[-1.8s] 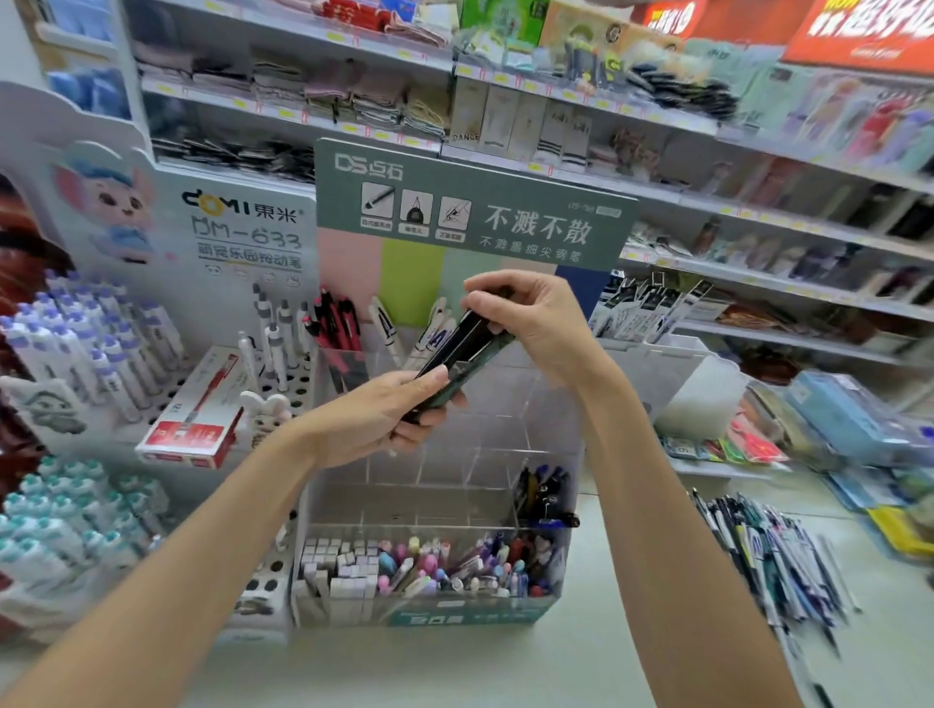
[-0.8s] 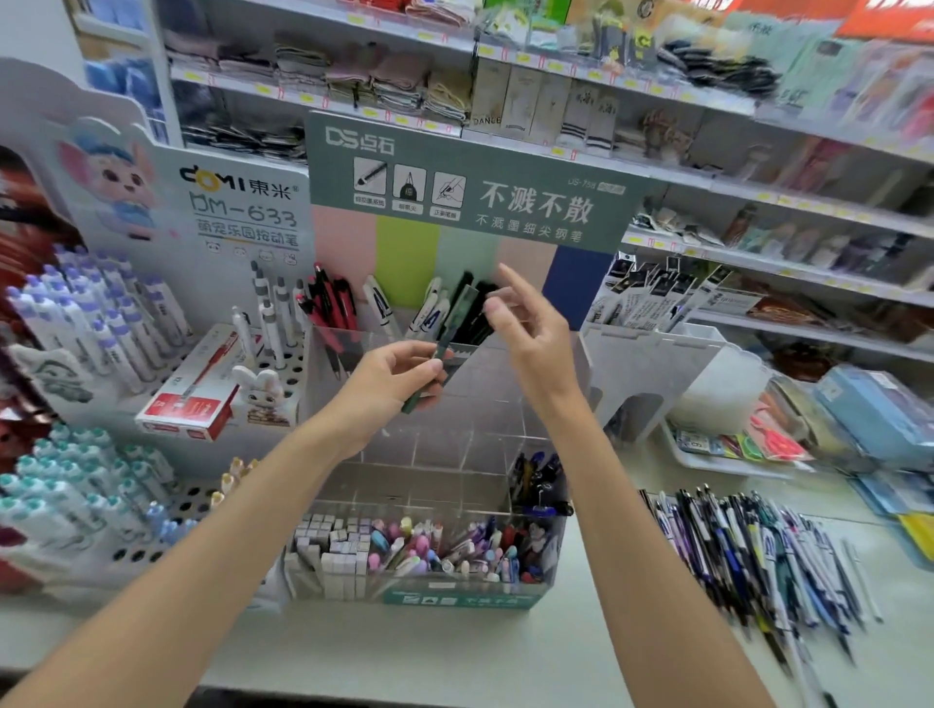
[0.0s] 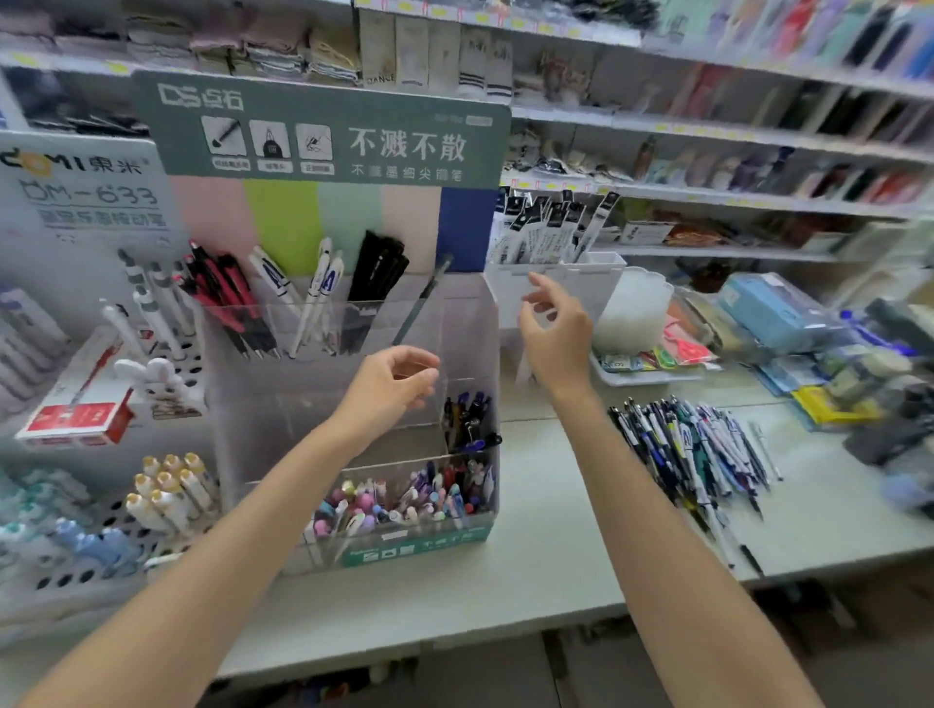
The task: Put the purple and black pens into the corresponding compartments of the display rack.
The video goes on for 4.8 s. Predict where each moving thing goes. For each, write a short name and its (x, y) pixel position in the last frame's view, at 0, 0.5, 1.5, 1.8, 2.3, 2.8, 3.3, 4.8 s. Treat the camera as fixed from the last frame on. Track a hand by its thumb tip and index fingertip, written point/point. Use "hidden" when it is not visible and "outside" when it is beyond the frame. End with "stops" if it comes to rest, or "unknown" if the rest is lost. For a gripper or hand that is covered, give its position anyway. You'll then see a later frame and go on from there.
bunch of assorted pens: hidden hidden (619, 455) (617, 447) (619, 439) (604, 443) (608, 426) (564, 355)
purple and black pen: hidden hidden hidden hidden hidden hidden (615, 415) (590, 346)
left hand: (433, 371)/(439, 367) (625, 435)/(625, 432) (649, 447)/(587, 454) (645, 447)/(592, 451) (643, 449)/(601, 448) (639, 443)/(593, 448) (630, 432)/(621, 431) (594, 373)/(591, 366)
right hand: (528, 311)/(531, 278) (704, 464)/(699, 444) (682, 434)/(676, 408) (673, 433)/(666, 411) (673, 434)/(664, 413) (672, 434)/(663, 414) (675, 424)/(667, 403) (581, 337)/(579, 306)

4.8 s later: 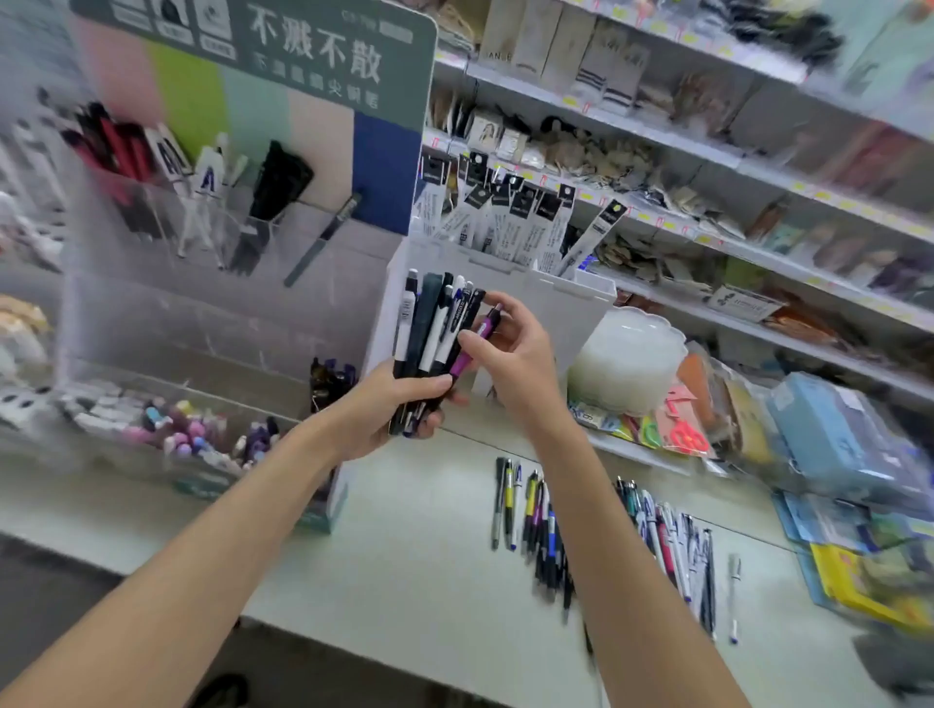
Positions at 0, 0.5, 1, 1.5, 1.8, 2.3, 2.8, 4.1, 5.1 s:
bunch of assorted pens: (430, 347) (258, 256) (218, 256) (205, 265) (176, 258) (153, 245) (163, 252) (228, 228) (177, 202)
white pens with black grips: hidden hidden hidden (182, 231) (237, 166) (121, 151) (146, 161) (365, 206) (244, 185)
white pens with blue markings: hidden hidden hidden hidden hidden hidden (194, 257) (255, 217) (208, 194)
small bunch of dark green pens: (425, 314) (258, 218) (222, 222) (202, 231) (169, 228) (156, 209) (168, 234) (220, 202) (168, 176)
purple and black pen: (470, 350) (290, 278) (249, 283) (244, 299) (217, 293) (197, 282) (188, 308) (269, 240) (226, 234)
blue and black pen: hidden hidden hidden hidden hidden hidden hidden (193, 225) (140, 195)
left hand: (456, 382)/(465, 375) (263, 306)/(288, 287) (220, 302)/(244, 300) (206, 309)/(232, 310) (172, 309)/(200, 319) (150, 299)/(189, 300) (148, 319)/(162, 309) (230, 259)/(263, 257) (169, 240)/(236, 242)
right hand: (464, 335)/(479, 300) (268, 232)/(291, 225) (225, 219)/(234, 232) (239, 217)/(245, 220) (345, 131)/(317, 134) (178, 188)/(177, 194) (200, 109)/(239, 134) (437, 188)/(418, 192) (384, 86)/(359, 69)

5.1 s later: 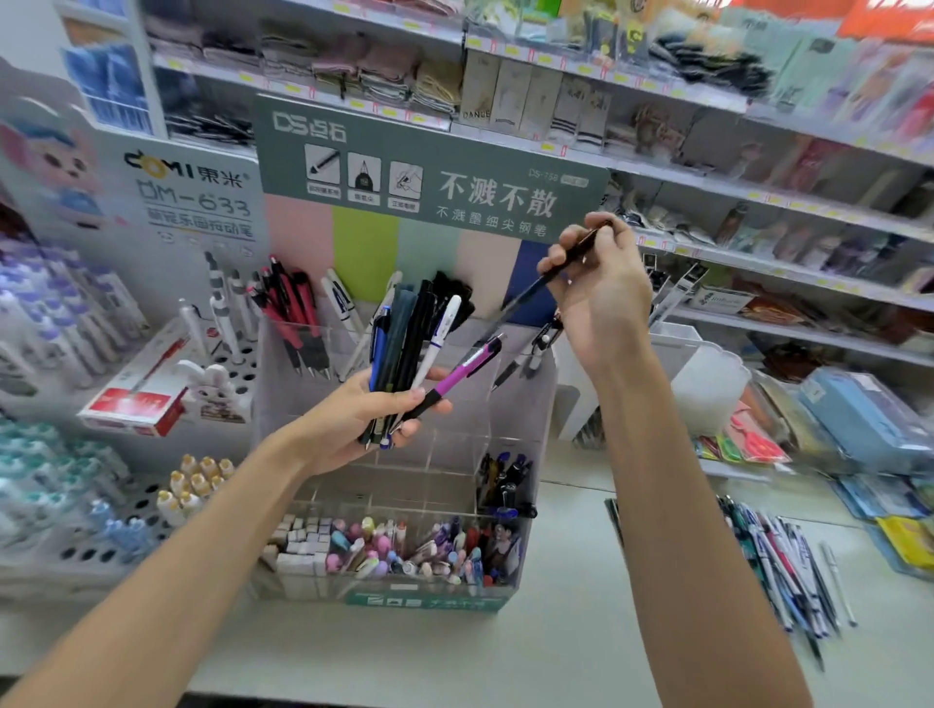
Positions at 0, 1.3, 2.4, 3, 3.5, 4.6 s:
bunch of assorted pens: (409, 355) (322, 347) (332, 352) (329, 354) (256, 354) (370, 369)
small bunch of black pens: (547, 277) (500, 251) (438, 304) stops
white pens with blue markings: (436, 343) (338, 327) (353, 331) (385, 316) (374, 307) (379, 314)
small bunch of dark green pens: (398, 333) (297, 323) (309, 328) (319, 330) (239, 327) (455, 293)
purple and black pen: (458, 375) (374, 347) (398, 364) (393, 374) (332, 336) (427, 360)
blue and black pen: (376, 355) (289, 344) (296, 338) (305, 341) (231, 344) (353, 352)
left hand: (429, 395)/(449, 376) (348, 372)/(370, 352) (361, 384)/(388, 362) (364, 386)/(385, 371) (300, 370)/(321, 353) (401, 383)/(422, 362)
right hand: (593, 235)/(583, 229) (543, 222)/(551, 200) (445, 250)/(451, 232) (402, 278)/(397, 254) (385, 274)/(379, 256) (494, 267)/(491, 249)

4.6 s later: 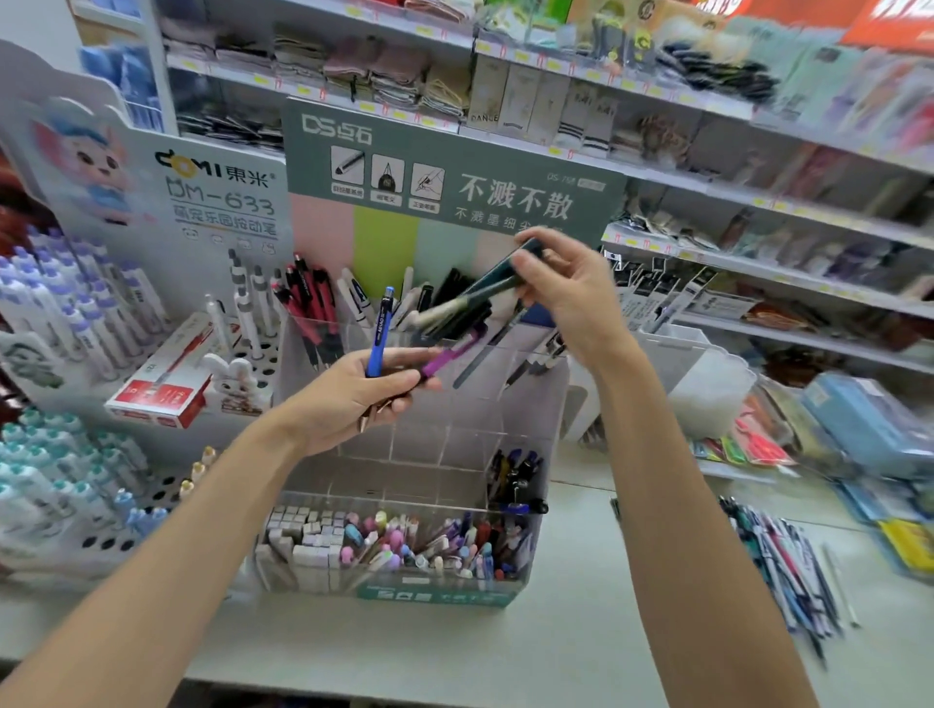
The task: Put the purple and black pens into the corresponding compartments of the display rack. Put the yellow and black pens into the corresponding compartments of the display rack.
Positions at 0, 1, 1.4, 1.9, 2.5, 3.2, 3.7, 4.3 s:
small bunch of dark green pens: (479, 292) (512, 339) stops
purple and black pen: (445, 358) (427, 332) (406, 343) (324, 399) (317, 399) (308, 398) stops
blue and black pen: (378, 347) (376, 346) (348, 359) (255, 362) (381, 356) (358, 403) stops
bunch of assorted pens: hidden hidden hidden hidden hidden hidden (676, 550) (668, 532)
left hand: (422, 379)/(441, 359) (416, 360)/(433, 335) (380, 368)/(401, 350) (246, 383)/(265, 380) (340, 409)/(348, 386) (511, 474)/(512, 464) (672, 565)/(643, 546) (707, 544)/(632, 523)
right hand: (514, 268)/(511, 250) (510, 302)/(520, 265) (422, 321)/(425, 292) (317, 383)/(323, 340) (395, 341)/(407, 314) (634, 487)/(638, 453) (791, 605)/(802, 567) (771, 550)/(772, 521)

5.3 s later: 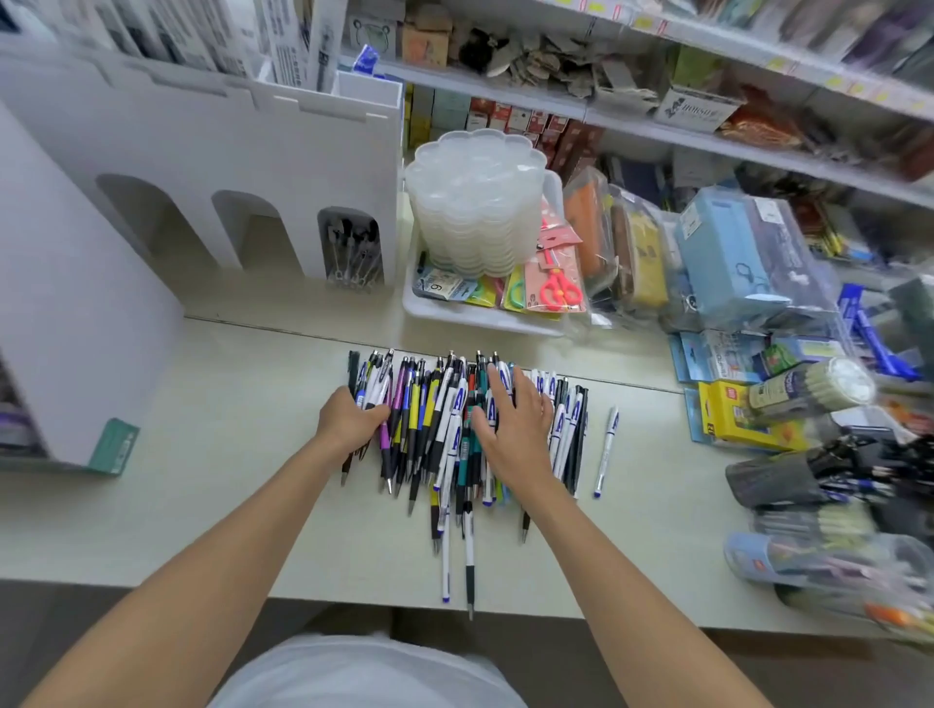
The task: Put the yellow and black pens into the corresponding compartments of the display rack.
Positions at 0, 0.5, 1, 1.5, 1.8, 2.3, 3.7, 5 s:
bunch of assorted pens: (368, 397) (370, 372) (332, 339) (170, 295) outside outside outside outside
yellow and black pens: hidden hidden hidden (157, 257) outside outside outside outside
left hand: (382, 408)/(364, 412) (403, 374)/(404, 380) (378, 344)/(361, 344) (211, 321)/(215, 326) outside outside outside outside
right hand: (478, 408)/(492, 368) (367, 298)/(386, 252) (400, 360)/(344, 368) (224, 246)/(243, 227) outside outside outside outside

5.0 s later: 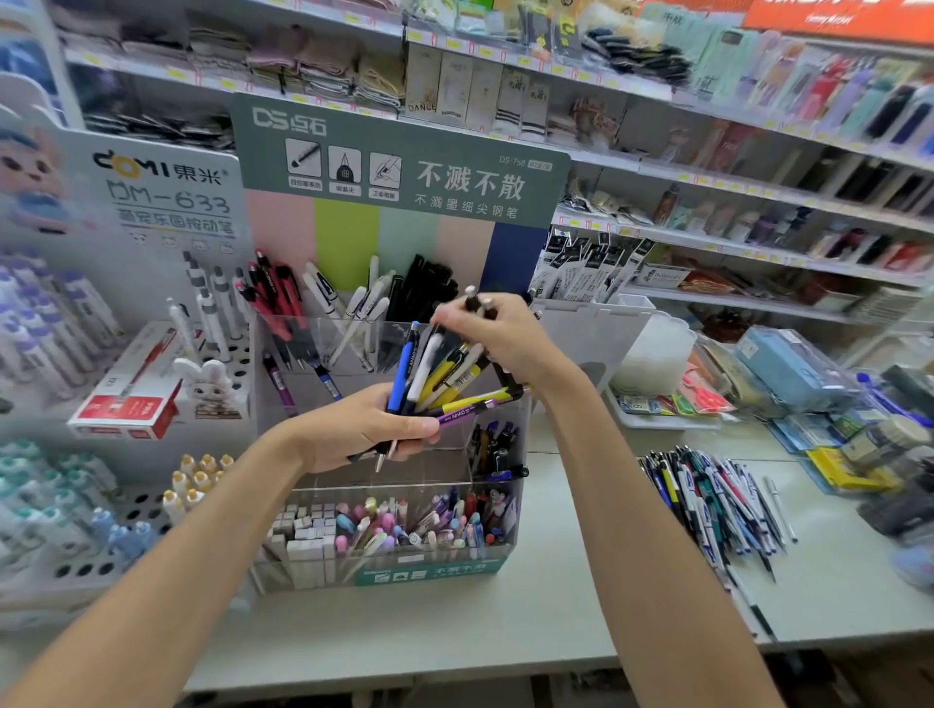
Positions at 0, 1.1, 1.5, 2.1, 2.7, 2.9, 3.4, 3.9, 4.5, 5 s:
bunch of assorted pens: (433, 385) (430, 323) (428, 326) (427, 326) (380, 362) (345, 376) (318, 385) (316, 391) (321, 396) (320, 402)
white pens with black grips: (476, 339) (513, 314) (510, 321) (508, 334) (521, 317) stops
yellow and black pens: (450, 382) (447, 314) (444, 317) (443, 316) (400, 361) (426, 330) (376, 383) (417, 349) (429, 319) (437, 363)
left hand: (451, 429)/(432, 440) (445, 346)/(451, 355) (442, 349)/(448, 358) (443, 348)/(449, 350) (416, 399)/(409, 397) (369, 407)/(377, 395) (362, 408)/(360, 393) (333, 408)/(361, 400) (337, 415)/(345, 419) (328, 399)/(351, 400)
right hand: (444, 308)/(442, 326) (536, 262)/(522, 281) (496, 303)/(518, 265) (523, 300)/(523, 282) (407, 331)/(401, 317) (446, 304)/(442, 285) (378, 347)/(384, 323) (368, 317)/(373, 321) (437, 287)/(431, 294) (447, 341)/(438, 339)

